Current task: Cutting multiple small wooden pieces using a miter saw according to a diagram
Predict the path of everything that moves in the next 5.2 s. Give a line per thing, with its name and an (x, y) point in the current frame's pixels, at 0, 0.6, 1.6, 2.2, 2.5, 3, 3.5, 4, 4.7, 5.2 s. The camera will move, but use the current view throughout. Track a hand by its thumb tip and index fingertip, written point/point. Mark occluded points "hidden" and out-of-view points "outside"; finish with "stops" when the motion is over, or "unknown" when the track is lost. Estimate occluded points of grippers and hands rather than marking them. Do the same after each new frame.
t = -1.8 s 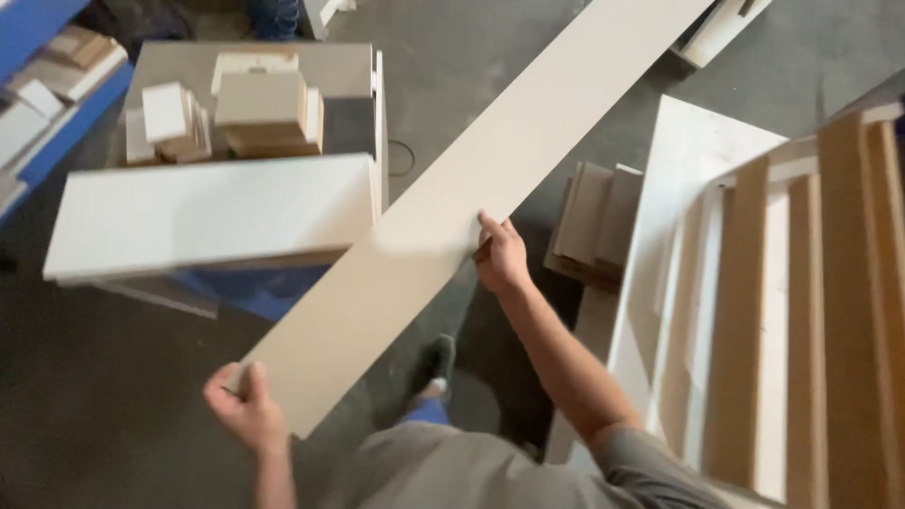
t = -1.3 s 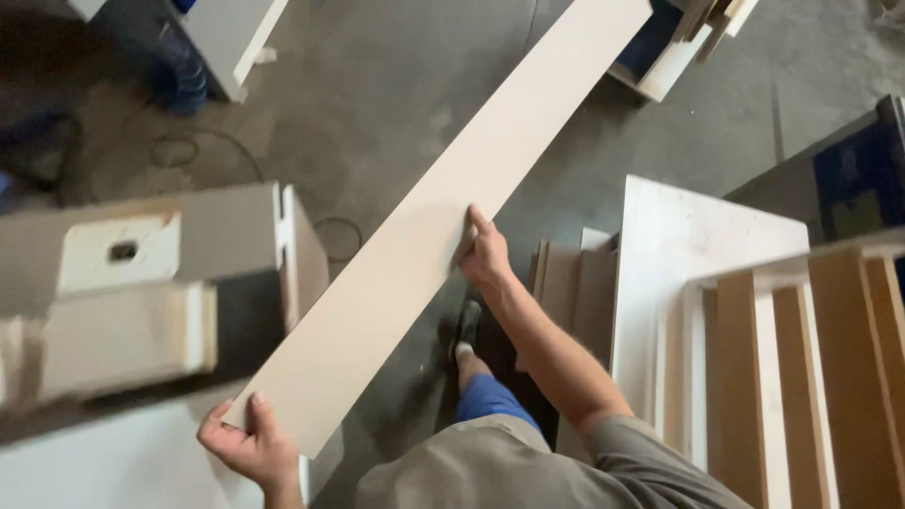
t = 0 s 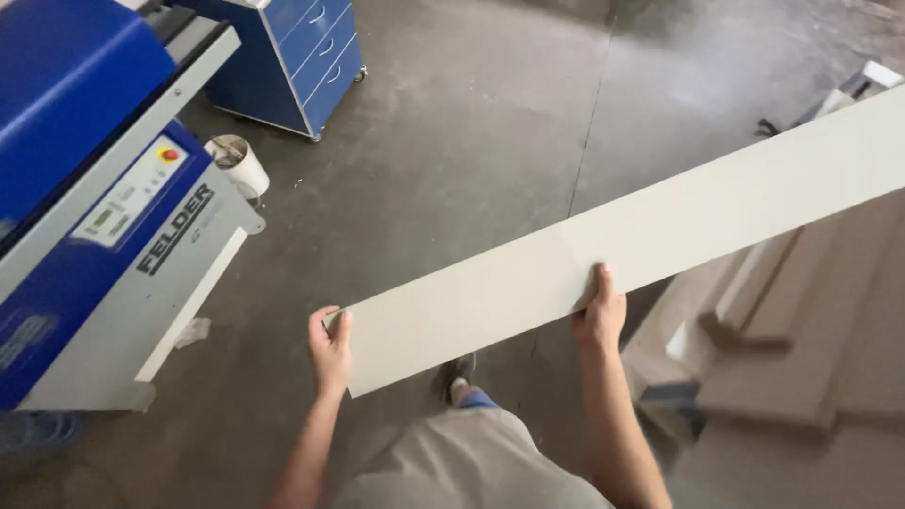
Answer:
long beige board: (622, 238) outside outside outside outside outside outside outside outside outside
left hand: (347, 324)/(335, 319) (355, 63)/(348, 73) outside outside outside outside outside outside outside outside
right hand: (603, 266)/(602, 273) outside outside outside outside outside outside outside outside outside

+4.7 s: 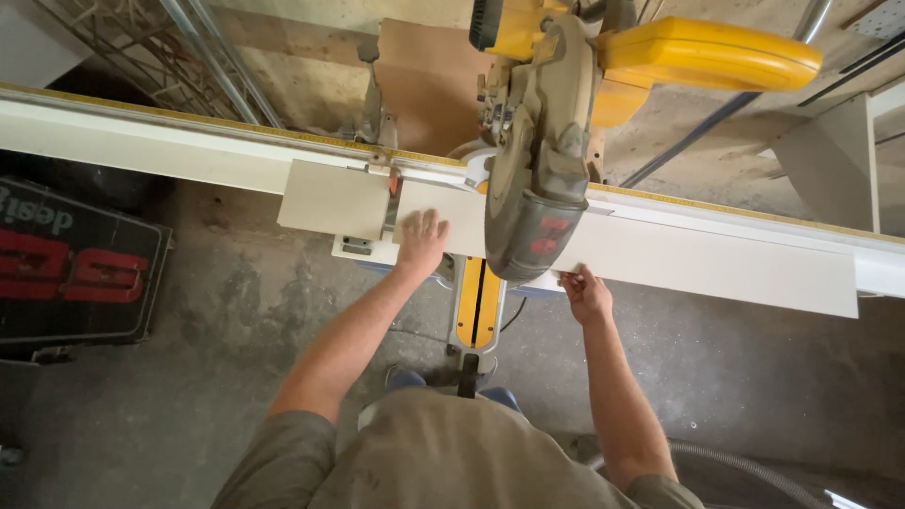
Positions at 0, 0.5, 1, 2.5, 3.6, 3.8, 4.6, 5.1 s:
long beige board: (622, 250) (629, 249) (629, 249) (620, 247) (588, 240) (587, 238) (571, 235) (577, 236)
yellow miter saw head: (549, 141) (549, 141) (549, 141) (549, 141) (553, 163) (549, 173) (527, 200) (528, 202)
left hand: (435, 239)/(448, 223) (404, 257)/(398, 237) (285, 207)/(283, 201) (445, 257)/(451, 213) (450, 252)/(452, 212) (449, 250)/(452, 212) (454, 253)/(459, 217) (453, 256)/(460, 217)
right hand: (586, 265)/(582, 272) (548, 284)/(542, 293) (385, 256)/(394, 254) (573, 263)/(573, 271) (656, 141)/(685, 114) (649, 153)/(671, 143) (580, 283)/(598, 289) (568, 293)/(576, 293)

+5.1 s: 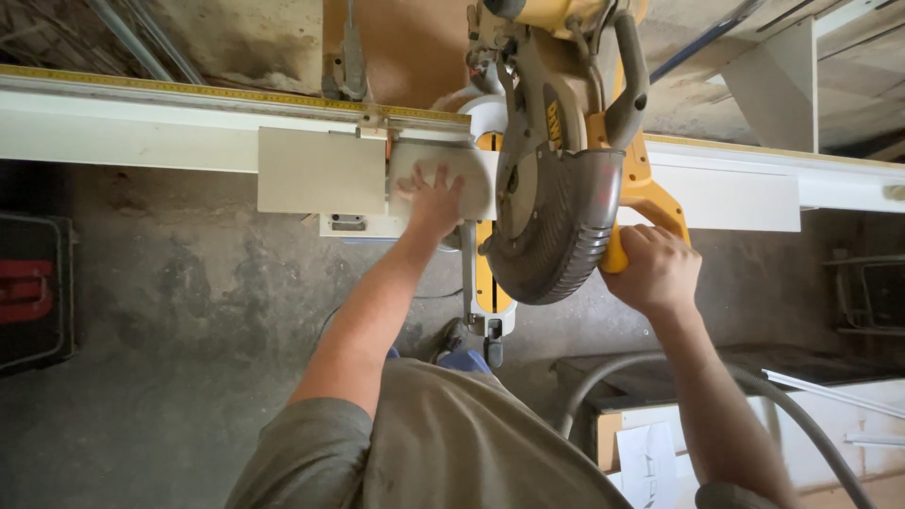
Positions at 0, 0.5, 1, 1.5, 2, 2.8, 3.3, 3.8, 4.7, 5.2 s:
long beige board: (601, 191) (599, 189) (605, 187) (615, 191) (617, 191) (614, 191) (660, 201) stops
yellow miter saw head: (563, 163) (562, 161) (550, 159) (550, 156) (550, 155) (549, 155) (556, 155) (586, 148) stops
small beige cut panel: hidden hidden hidden hidden hidden hidden hidden (443, 177) (328, 173) hidden
left hand: (461, 222)/(462, 179) (461, 221)/(463, 178) (458, 217)/(462, 175) (458, 218)/(463, 175) (459, 219)/(463, 175) (458, 219)/(463, 175) (459, 219)/(463, 175) (452, 208)/(462, 179) (340, 213)/(349, 180) (410, 261)/(417, 249)
right hand: (613, 255)/(625, 255) (605, 253)/(622, 259) (581, 266)/(586, 256) (579, 265)/(580, 249) (577, 265)/(580, 250) (575, 265)/(580, 251) (595, 255)/(596, 246) (681, 172)/(703, 168) (697, 169)/(710, 141) (696, 169)/(708, 134)

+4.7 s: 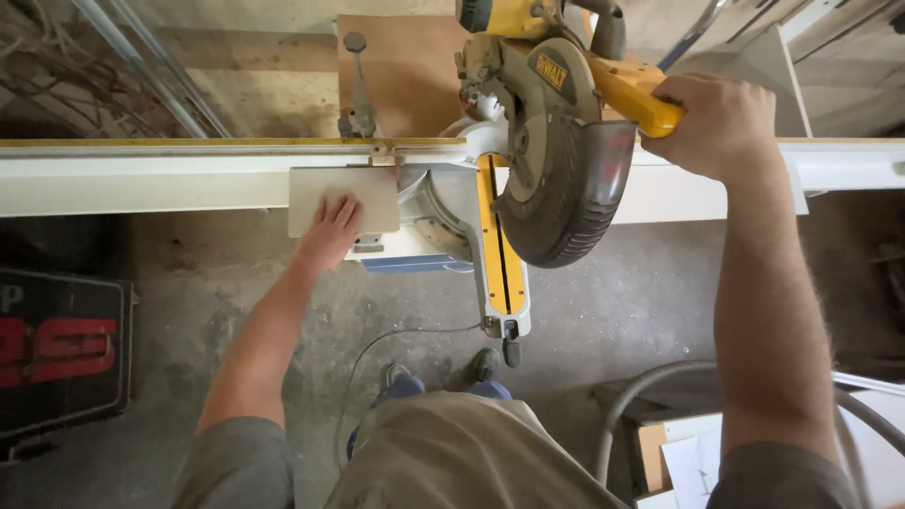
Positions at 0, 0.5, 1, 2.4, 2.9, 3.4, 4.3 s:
long beige board: (653, 194) (653, 194) (647, 190) (620, 191) (602, 191) (561, 195) (568, 185)
yellow miter saw head: (566, 141) (566, 140) (572, 124) (572, 129) (565, 142) (556, 159) (548, 169)
left hand: (356, 234)/(362, 204) (421, 270)/(427, 258) (558, 230)/(567, 222) (465, 241)/(457, 194) (458, 242)/(444, 185) (455, 243)/(446, 190) (452, 213)/(453, 189)
right hand: (651, 133)/(658, 109) (646, 130)/(652, 101) (625, 116)/(655, 78) (663, 96)/(669, 73) (645, 148)/(664, 134) (618, 181)/(654, 199) (602, 238)/(611, 236)

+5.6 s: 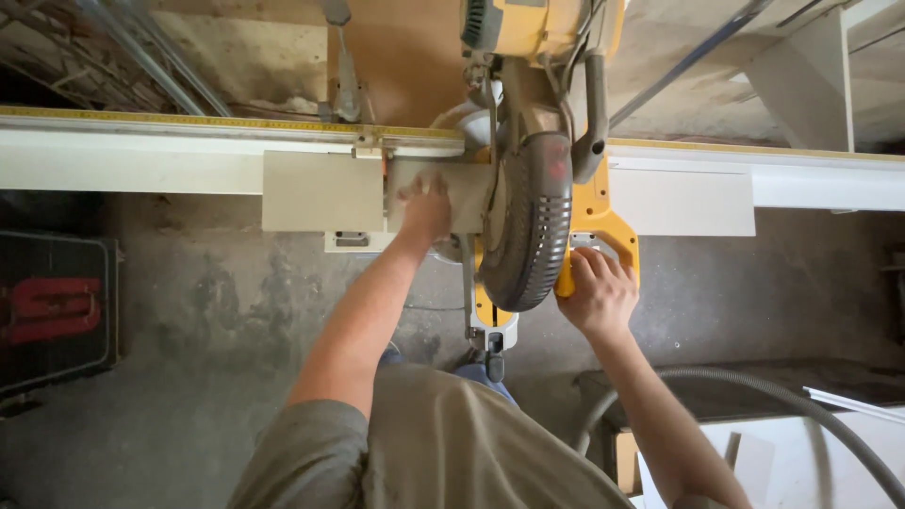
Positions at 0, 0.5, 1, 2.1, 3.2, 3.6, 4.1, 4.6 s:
long beige board: (577, 199) (578, 200) (585, 200) (634, 213) (634, 213) (634, 213) hidden hidden
yellow miter saw head: (537, 173) (538, 171) (537, 171) (565, 169) (569, 135) (569, 135) (569, 135) hidden
stack of small beige panels: (322, 192) (322, 192) (322, 192) (322, 192) (322, 192) (312, 205) (256, 260) outside
small beige cut panel: hidden hidden hidden (436, 195) (310, 217) (319, 201) hidden hidden
left hand: (445, 232)/(444, 184) (443, 240)/(443, 184) (442, 240)/(443, 183) (440, 226)/(439, 180) (320, 249)/(324, 219) (312, 233)/(302, 198) (222, 264)/(224, 269) outside/(77, 493)
right hand: (570, 278)/(568, 258) (568, 275)/(571, 259) (570, 274)/(570, 258) (654, 161)/(682, 164) (436, 269)/(432, 276) (367, 216)/(375, 223) (307, 256)/(318, 243) outside

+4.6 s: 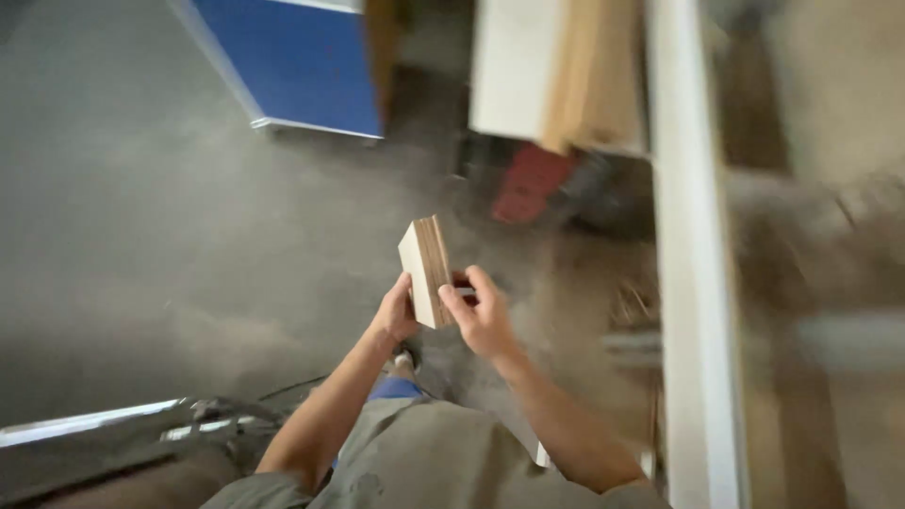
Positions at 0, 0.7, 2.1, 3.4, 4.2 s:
stack of small beige panels: (427, 271) (119, 134) outside outside outside
left hand: (408, 269)/(433, 269) (152, 180)/(186, 170) outside outside outside
right hand: (444, 286)/(453, 283) (112, 88)/(92, 78) outside outside outside

